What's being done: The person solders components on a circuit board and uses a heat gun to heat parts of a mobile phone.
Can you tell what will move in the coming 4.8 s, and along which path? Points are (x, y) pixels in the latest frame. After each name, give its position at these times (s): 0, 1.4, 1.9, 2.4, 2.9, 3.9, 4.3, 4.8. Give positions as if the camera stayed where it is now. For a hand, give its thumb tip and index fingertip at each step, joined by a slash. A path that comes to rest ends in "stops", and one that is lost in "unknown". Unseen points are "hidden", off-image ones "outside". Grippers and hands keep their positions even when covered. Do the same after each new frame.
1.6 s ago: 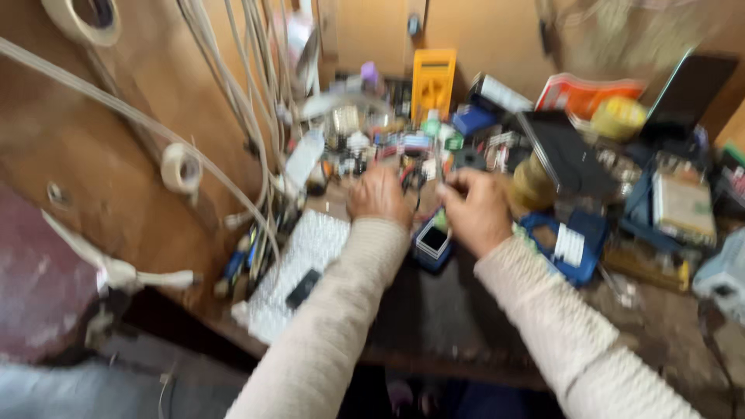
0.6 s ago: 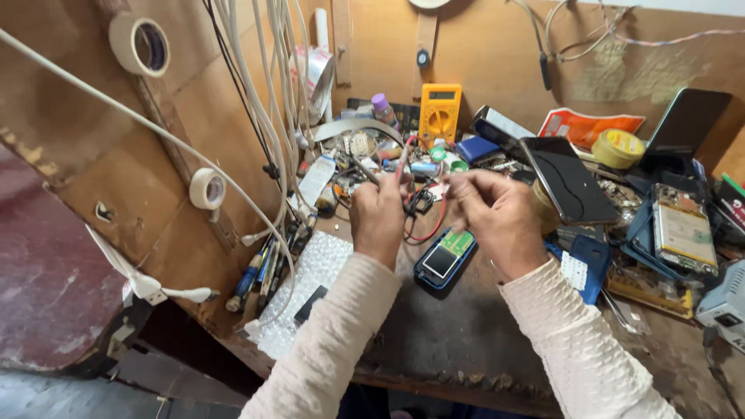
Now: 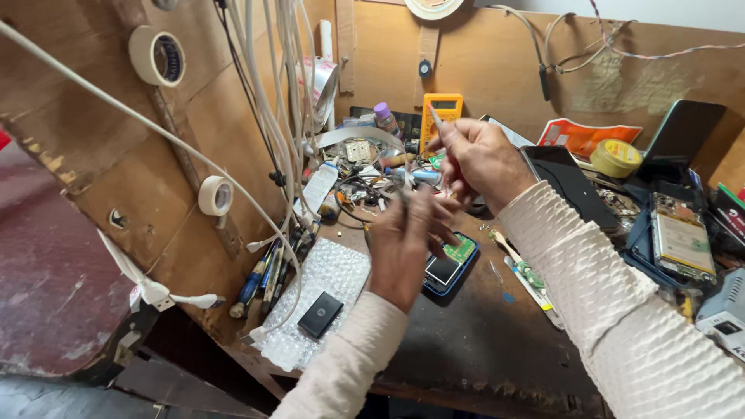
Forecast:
red multimeter probe: (443, 134) (473, 205) (436, 221) (421, 191) (417, 200) (423, 193) (419, 191) (449, 196)
black and grey multimeter probe: (406, 192) (438, 204) (450, 190) (481, 151) (485, 186) (497, 175) (493, 177) (464, 116)
left hand: (416, 193)/(441, 210) (440, 203)/(449, 219) (438, 197)/(447, 230) (444, 208)/(448, 200) (417, 195)/(428, 196) (431, 190)/(438, 190) (427, 187)/(435, 185) (465, 205)/(467, 205)
right hand: (442, 124)/(434, 149) (467, 204)/(462, 205) (451, 196)/(444, 196) (471, 155)/(475, 144) (487, 185)/(481, 187) (482, 186)/(482, 180) (480, 189)/(480, 181) (465, 139)/(453, 127)

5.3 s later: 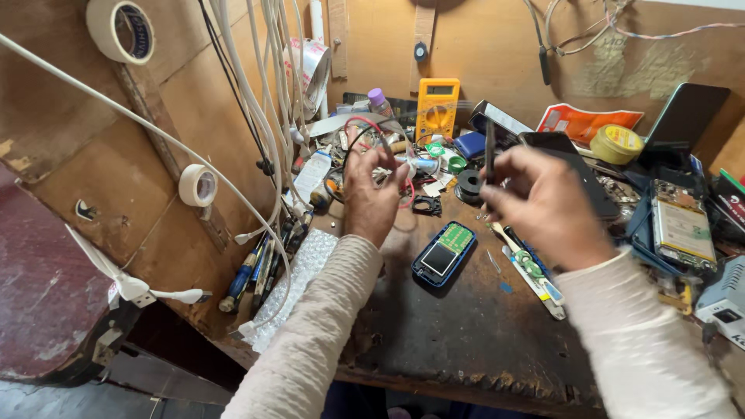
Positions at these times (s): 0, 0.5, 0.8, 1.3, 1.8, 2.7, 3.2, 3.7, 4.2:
red multimeter probe: (390, 159) (402, 199) (397, 200) (396, 204) (403, 208) stops
black and grey multimeter probe: (490, 157) (488, 202) (497, 206) (497, 209) (493, 216) (487, 218) stops
left hand: (407, 169)/(396, 171) (411, 203)/(410, 201) (410, 211)/(408, 199) (415, 214)/(410, 206) stops
right hand: (483, 192)/(482, 181) (476, 225)/(484, 218) (478, 226)/(480, 213) (467, 228)/(467, 228) (463, 230)/(462, 220) (458, 231)/(456, 221) stops

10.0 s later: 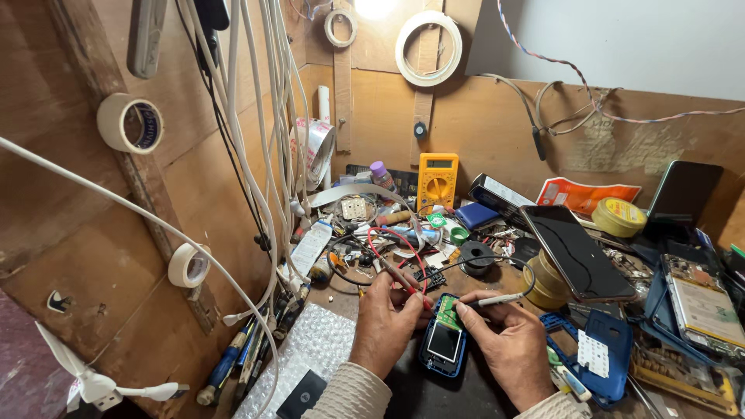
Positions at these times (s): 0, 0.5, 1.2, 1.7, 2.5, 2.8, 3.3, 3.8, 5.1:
black and grey multimeter probe: (495, 300) (494, 302) (494, 302) (494, 304) (495, 300) (494, 299) (495, 297) (495, 298) (504, 283)
right hand: (463, 311)/(461, 302) (463, 312)/(461, 303) (464, 311)/(462, 303) (464, 313)/(466, 307) (461, 310)/(463, 304) (460, 308)/(463, 301) (462, 307)/(463, 299) (461, 308)/(462, 302) (471, 289)/(472, 282)

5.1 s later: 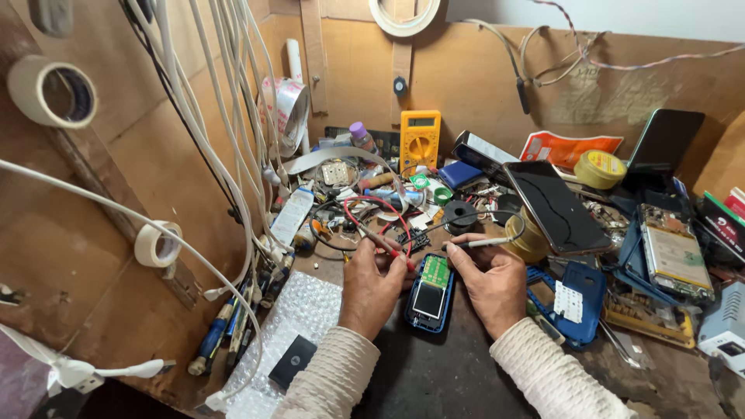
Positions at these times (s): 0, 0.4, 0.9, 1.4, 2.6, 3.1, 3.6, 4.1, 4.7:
right hand: (450, 250)/(451, 243) (454, 253)/(455, 247) (454, 260)/(457, 257) (451, 264)/(453, 260) (453, 255)/(456, 253) (451, 258)/(453, 254) stops

